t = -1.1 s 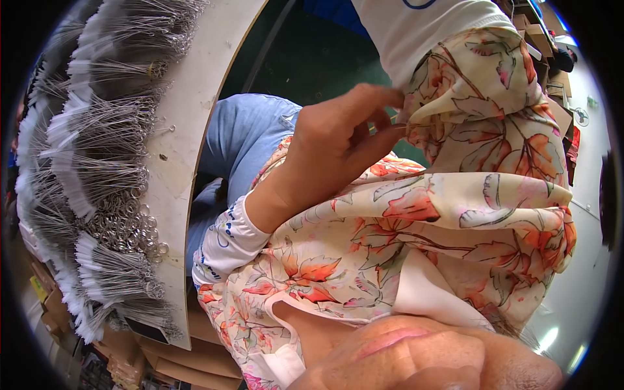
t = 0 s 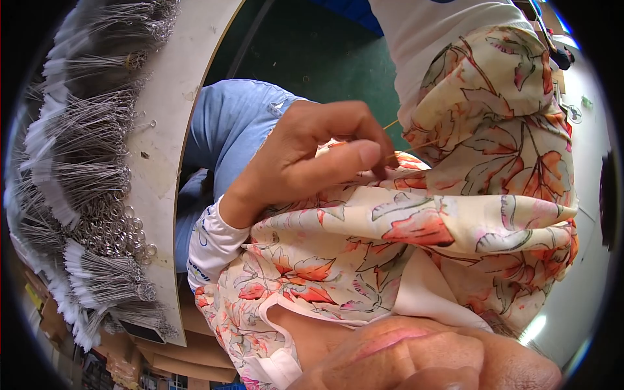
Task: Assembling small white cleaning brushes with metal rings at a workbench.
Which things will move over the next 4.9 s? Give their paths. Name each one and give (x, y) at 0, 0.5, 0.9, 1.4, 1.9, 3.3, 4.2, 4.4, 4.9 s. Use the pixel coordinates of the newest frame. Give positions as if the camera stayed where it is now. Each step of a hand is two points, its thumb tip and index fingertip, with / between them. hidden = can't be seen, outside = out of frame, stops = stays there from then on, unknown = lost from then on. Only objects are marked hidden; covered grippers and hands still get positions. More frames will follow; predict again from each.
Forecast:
bunch of small white wire brushes: hidden hidden hidden outside (143, 261) (83, 245) (90, 252) (89, 258) (80, 294)
metal ring: hidden hidden hidden hidden hidden (82, 259) (99, 275) (96, 287) (94, 294)
left hand: (373, 154)/(372, 165) (411, 150)/(421, 124) (471, 219)/(482, 182) (210, 167)/(206, 156) (148, 264)/(135, 269) (82, 268)/(80, 261) (95, 276)/(88, 270) (97, 289)/(86, 283) (101, 293)/(85, 302)

